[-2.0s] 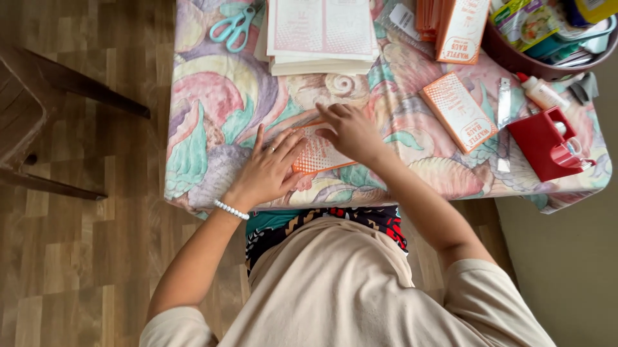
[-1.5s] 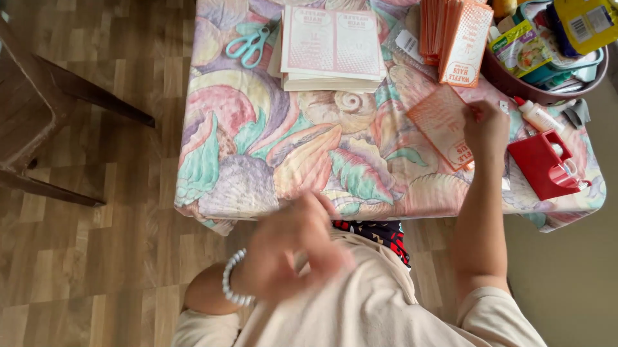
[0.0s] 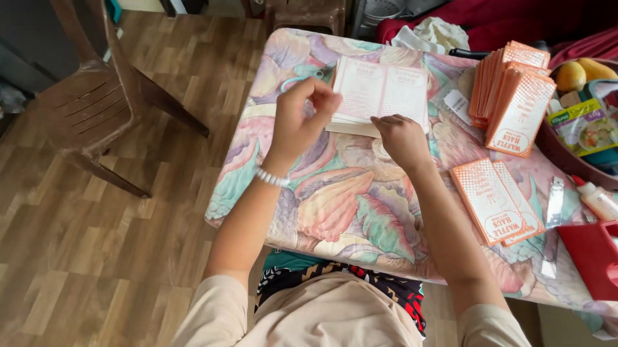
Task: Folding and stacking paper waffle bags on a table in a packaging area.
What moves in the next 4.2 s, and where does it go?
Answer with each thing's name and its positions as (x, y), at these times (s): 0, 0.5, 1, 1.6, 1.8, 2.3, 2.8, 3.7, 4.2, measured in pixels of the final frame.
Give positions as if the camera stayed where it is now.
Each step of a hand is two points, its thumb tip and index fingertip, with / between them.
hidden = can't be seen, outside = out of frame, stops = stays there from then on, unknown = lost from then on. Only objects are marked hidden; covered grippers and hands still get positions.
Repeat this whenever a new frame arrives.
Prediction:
bunch of unfolded printed waffle bag sheets: (381, 91) (392, 91) (383, 98) (378, 103) (382, 100) (378, 100) (385, 98) (401, 125) (395, 163)
left hand: (345, 99)/(336, 98) (339, 100)/(336, 102) (366, 123)/(363, 111) (369, 120)/(363, 120) (369, 123)/(359, 115) (363, 122)/(359, 122) (361, 113)/(363, 113) (366, 148)/(365, 137) (364, 165)/(356, 141)
right hand: (381, 126)/(374, 123) (388, 125)/(384, 114) (408, 107)/(411, 91) (384, 125)/(381, 122) (394, 112)/(395, 112) (397, 114)/(395, 111) (394, 118)/(393, 114) (370, 198)/(379, 186) (419, 171)/(431, 177)

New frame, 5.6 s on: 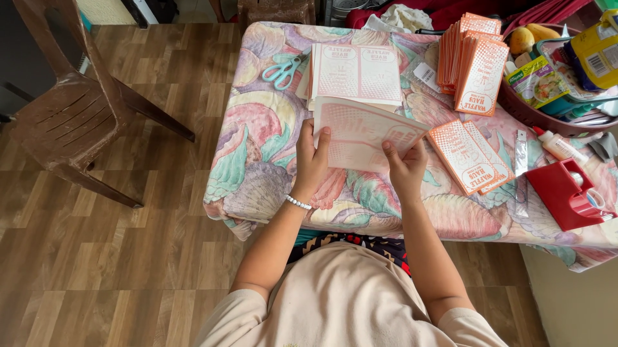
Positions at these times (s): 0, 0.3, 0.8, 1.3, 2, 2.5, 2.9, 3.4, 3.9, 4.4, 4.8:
bunch of unfolded printed waffle bag sheets: (365, 135) (371, 131) (356, 139) (358, 140) (361, 140) (356, 139) (355, 136) stops
left hand: (326, 126)/(326, 127) (331, 121)/(332, 121) (323, 136)/(284, 93) (318, 129)/(318, 121) (315, 135)/(319, 129) (315, 134)/(322, 130) (315, 139)/(320, 137) (303, 135)/(307, 135) (307, 138)/(310, 136) stops
right hand: (382, 142)/(393, 138) (390, 143)/(455, 115) (385, 136)/(394, 137) (382, 147)/(393, 145) (387, 155)/(396, 151) (389, 135)/(402, 119) (370, 120)/(368, 112) (393, 131)/(400, 121) (384, 131)/(399, 107) (387, 130)/(399, 130) (384, 132)/(394, 130)

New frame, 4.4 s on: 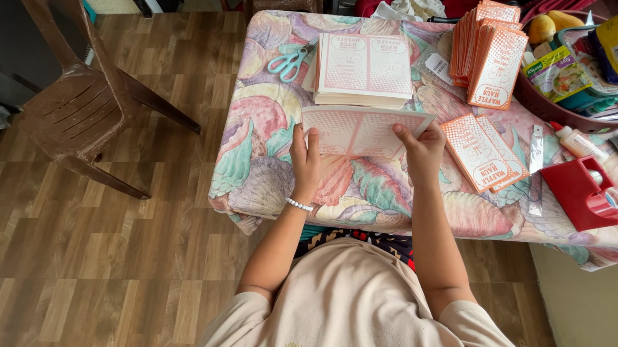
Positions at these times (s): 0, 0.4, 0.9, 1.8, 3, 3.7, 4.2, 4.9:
bunch of unfolded printed waffle bag sheets: (359, 131) (359, 130) (355, 131) (370, 185) (364, 180) stops
left hand: (311, 133)/(316, 132) (312, 134)/(317, 134) (311, 134)/(317, 135) (319, 172)/(314, 158) (316, 146)/(316, 149) (325, 145)/(327, 152) (325, 147)/(323, 153) (308, 146)/(328, 143)
right hand: (394, 126)/(407, 126) (391, 128)/(402, 126) (365, 113)/(370, 106) (375, 135)/(373, 134) (365, 144)/(366, 149) (361, 148)/(352, 146) (360, 149)/(346, 146) (358, 149)/(344, 146)

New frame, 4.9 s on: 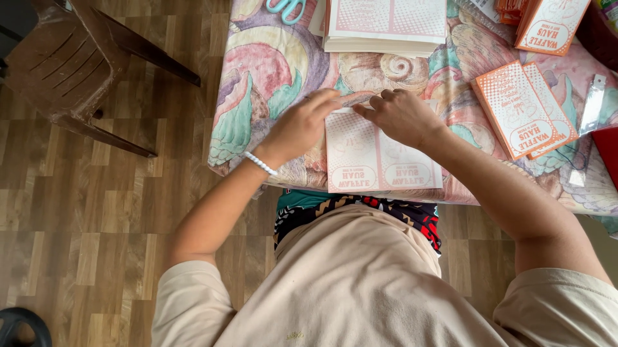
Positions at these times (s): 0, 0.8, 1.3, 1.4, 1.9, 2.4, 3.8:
left hand: (317, 111)/(341, 106) (333, 107)/(342, 104) (338, 114)/(339, 116) (338, 116)/(338, 118) (338, 126)/(351, 108) (347, 124)/(363, 104) (364, 124)/(380, 107)
right hand: (377, 112)/(360, 108) (377, 114)/(363, 109) (376, 113)/(368, 108) (376, 113)/(369, 108) (379, 111)/(382, 111) (398, 109)/(401, 112) (418, 107)/(422, 114)

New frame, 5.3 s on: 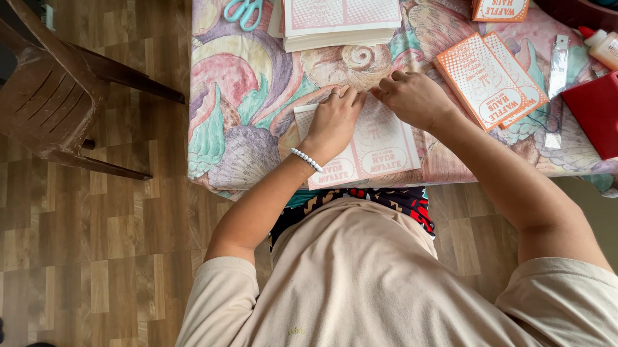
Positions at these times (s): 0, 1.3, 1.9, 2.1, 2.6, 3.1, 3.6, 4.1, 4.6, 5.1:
bunch of unfolded printed waffle bag sheets: (358, 137) (358, 140) (351, 86) (353, 83) (360, 114) (368, 120) (375, 115) (355, 152) (351, 145) (347, 147)
left hand: (348, 113)/(362, 97) (353, 101)/(355, 92) (302, 106)/(300, 102) (301, 116)/(310, 101) (303, 119)/(310, 106) (309, 129)/(316, 126) (309, 126)/(323, 119) (310, 142)/(309, 166) (288, 114)/(287, 108) (302, 119)/(301, 108)
right hand: (379, 92)/(385, 95) (440, 109)/(442, 77) (374, 109)/(399, 53) (366, 99)/(378, 75) (377, 117)/(387, 108) (385, 129)/(395, 123) (386, 123)/(396, 114) (353, 101)/(367, 61) (313, 93)/(313, 91) (305, 96)/(306, 92)

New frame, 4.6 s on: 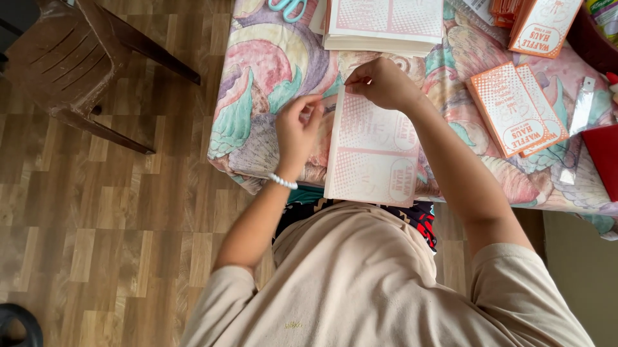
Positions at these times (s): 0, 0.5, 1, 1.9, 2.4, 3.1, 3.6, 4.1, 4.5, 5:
bunch of unfolded printed waffle bag sheets: (376, 147) (370, 148) (371, 146) (372, 144) (370, 141) (404, 102) (399, 103) (396, 99) (398, 101) (398, 104)
left hand: (322, 105)/(322, 99) (332, 113)/(333, 103) (331, 114)/(329, 98) (337, 93)/(338, 95) (332, 86)/(337, 86) (353, 88)/(355, 104) (345, 96)/(360, 96) (337, 94)/(356, 101) (338, 94)/(351, 103) (339, 95)/(351, 105)
right hand: (347, 90)/(347, 88) (336, 92)/(337, 88) (335, 93)/(337, 94) (355, 90)/(344, 90) (356, 94)/(357, 89) (424, 109)/(455, 68) (405, 100)/(423, 96) (410, 100)/(426, 95) (430, 90)/(436, 97) (427, 94)/(433, 102)

